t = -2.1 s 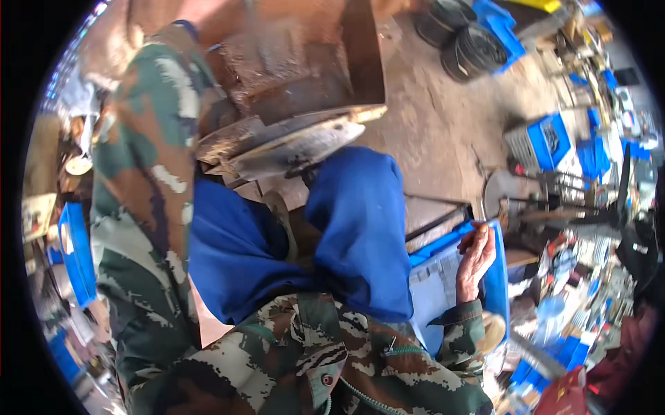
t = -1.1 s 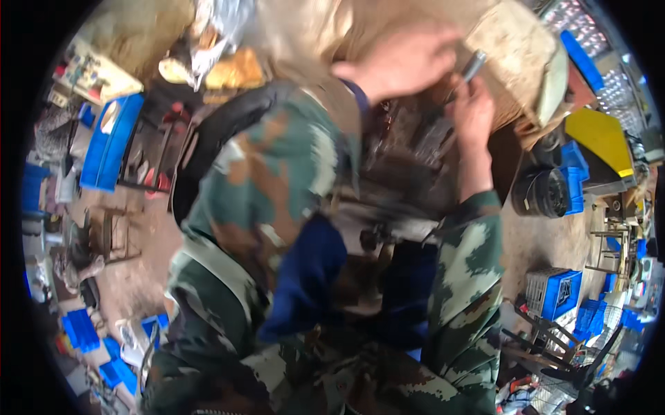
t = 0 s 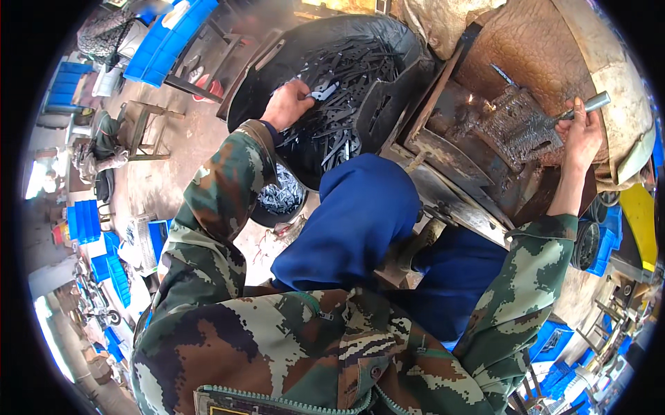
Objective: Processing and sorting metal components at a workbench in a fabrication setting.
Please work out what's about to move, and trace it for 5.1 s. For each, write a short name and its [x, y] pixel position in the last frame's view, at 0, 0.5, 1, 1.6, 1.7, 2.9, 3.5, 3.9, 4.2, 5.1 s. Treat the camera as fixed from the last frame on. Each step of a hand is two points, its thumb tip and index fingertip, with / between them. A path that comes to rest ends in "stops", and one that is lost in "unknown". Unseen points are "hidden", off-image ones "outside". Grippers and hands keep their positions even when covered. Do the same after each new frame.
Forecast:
rusty clamp fixture with steel lever handle: [523, 128] [520, 127] [518, 126] [522, 127] [517, 126] [526, 160] [505, 177] [508, 172] stops
flat steel plier half: [503, 76] [503, 76] [503, 76] [503, 76] hidden hidden hidden hidden [557, 146] [544, 169]
bunch of dark steel plier halves: [321, 92] [313, 103] [314, 101] [409, 47] [519, 44] [556, 89] [519, 119] [525, 115] [546, 127] [504, 137]
left hand: [311, 104]/[304, 94] [310, 111]/[305, 99] [315, 101]/[312, 100] [390, 65]/[409, 69] [500, 72]/[507, 78] [544, 101]/[534, 99] [501, 129]/[497, 123] [509, 128]/[502, 124] [539, 142]/[535, 148] [493, 130]/[496, 131]
right hand: [575, 98]/[570, 102] [573, 96]/[568, 101] [571, 95]/[567, 98] [572, 95]/[568, 98] [569, 94]/[565, 96] [529, 194]/[534, 178] [493, 241]/[486, 224] [544, 192]/[543, 178] [560, 161]/[556, 147] [566, 180]/[561, 169]

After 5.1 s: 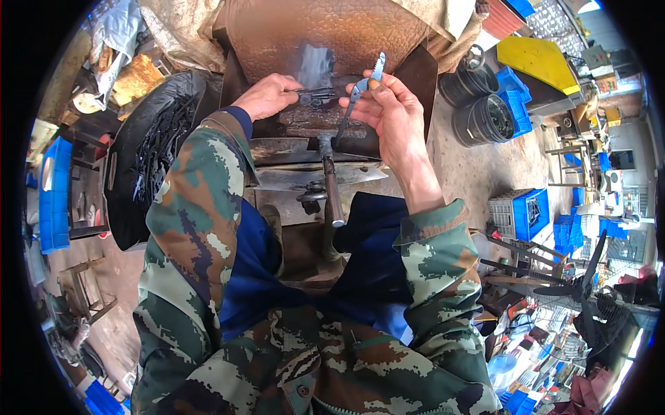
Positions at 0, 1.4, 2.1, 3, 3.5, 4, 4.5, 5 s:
rusty clamp fixture with steel lever handle: [324, 122] [326, 99] [352, 76] [340, 98] [330, 98] [313, 78] [323, 72] [319, 74]
flat steel plier half: [359, 90] hidden hidden hidden hidden [354, 57] [366, 51] [365, 53]
bunch of dark steel plier halves: [315, 93] [307, 34] [305, 21] hidden hidden hidden hidden [270, 183]
left hand: [298, 97]/[305, 94] [294, 44]/[291, 48] [289, 38]/[289, 39] [226, 157]/[235, 156] [283, 196]/[287, 192] [304, 202]/[304, 196] [321, 196]/[320, 189] [260, 198]/[260, 189]
right hand: [378, 80]/[368, 76] [351, 125]/[349, 105] [349, 17]/[354, 19] [331, 6]/[338, 8] [322, 5]/[328, 4] [327, 15]/[334, 18] [346, 11]/[348, 12] [344, 11]/[346, 14]

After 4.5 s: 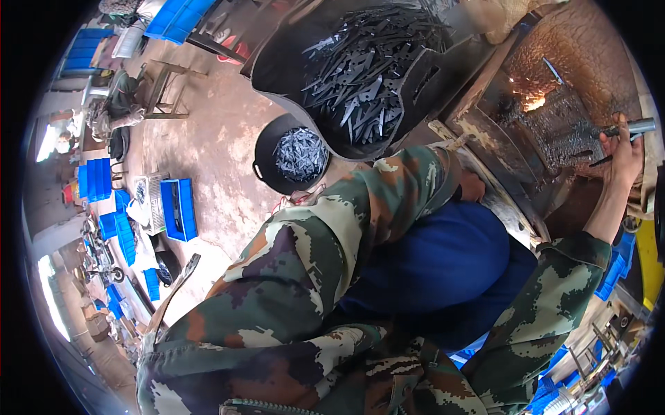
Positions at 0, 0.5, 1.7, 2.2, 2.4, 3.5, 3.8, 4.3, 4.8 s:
bunch of dark steel plier halves: hidden [484, 181] hidden hidden hidden [256, 50] [274, 33] [359, 31] [354, 28]
left hand: [473, 210]/[474, 203] [464, 183]/[469, 175] [318, 101]/[304, 89] [316, 95]/[305, 82] [320, 89]/[308, 76] [243, 66]/[251, 51] [269, 55]/[277, 44] [356, 46]/[353, 31] [350, 49]/[351, 33]

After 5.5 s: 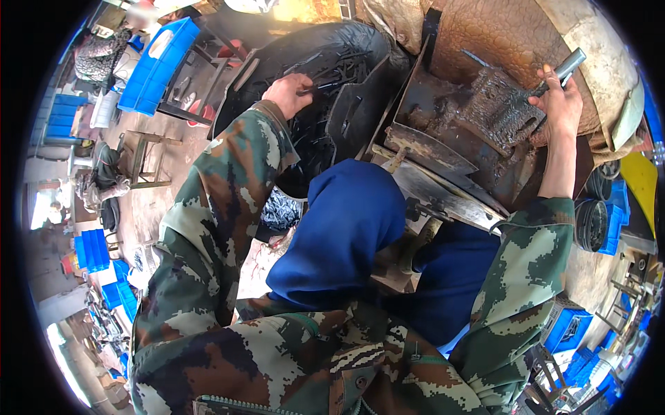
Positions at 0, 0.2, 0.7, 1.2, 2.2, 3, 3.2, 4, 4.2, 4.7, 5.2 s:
rusty clamp fixture with steel lever handle: [503, 111] [501, 111] [505, 111] [490, 97] [497, 138] [489, 150] stops
flat steel plier half: hidden hidden hidden hidden hidden [544, 138] [549, 137] [552, 152] [560, 154] [556, 166] [547, 175]
bunch of dark steel plier halves: [315, 88] [309, 93] [298, 70] [601, 76] [506, 35] [479, 104] [500, 93] [484, 101] [484, 111] [485, 111] [488, 106]
flat steel plier half: [475, 59] [475, 59] [475, 59] [475, 59] hidden hidden [519, 107] [527, 137] [536, 140] [538, 147] [539, 157]
left hand: [309, 97]/[308, 86] [307, 101]/[307, 88] [298, 66]/[297, 62] [590, 96]/[587, 86] [517, 62]/[522, 76] [465, 105]/[461, 100] [489, 102]/[484, 105] [470, 104]/[469, 107] [470, 114]/[473, 117] [469, 109]/[476, 106] [475, 103]/[475, 98]
right hand: [546, 68]/[546, 71] [545, 68]/[545, 72] [547, 69]/[547, 73] [557, 76]/[559, 71] [490, 192]/[493, 173] [532, 134]/[526, 131] [540, 128]/[533, 123] [552, 127]/[543, 122] [562, 134]/[550, 127] [572, 143]/[560, 135] [561, 148]/[554, 144]

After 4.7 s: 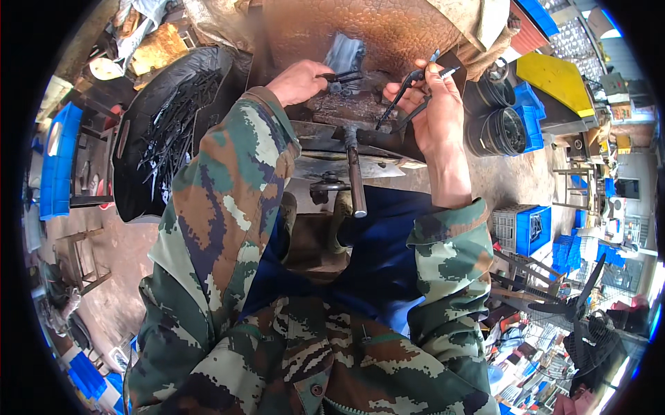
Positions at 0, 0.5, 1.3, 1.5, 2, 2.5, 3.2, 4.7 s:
rusty clamp fixture with steel lever handle: [351, 112] [351, 112] [356, 103] [363, 85] [388, 66] [386, 73] [349, 67] [352, 69]
flat steel plier half: [426, 95] [420, 108] hidden hidden hidden hidden [396, 61] [400, 58]
bunch of dark steel plier halves: [342, 77] [342, 71] [344, 45] [356, 32] [359, 30] [358, 26] [141, 161] [119, 142]
left hand: [325, 82]/[332, 75] [327, 74]/[327, 70] [331, 55]/[331, 53] [339, 44]/[340, 42] [345, 45]/[347, 43] [344, 43]/[346, 46] [149, 165]/[142, 157] [122, 148]/[123, 141]
right hand: [435, 67]/[420, 65] [425, 76]/[417, 76] [367, 154]/[365, 135] [380, 94]/[386, 81] [391, 20]/[399, 20] [387, 18]/[393, 20] [383, 11]/[383, 7] [384, 12]/[382, 10]

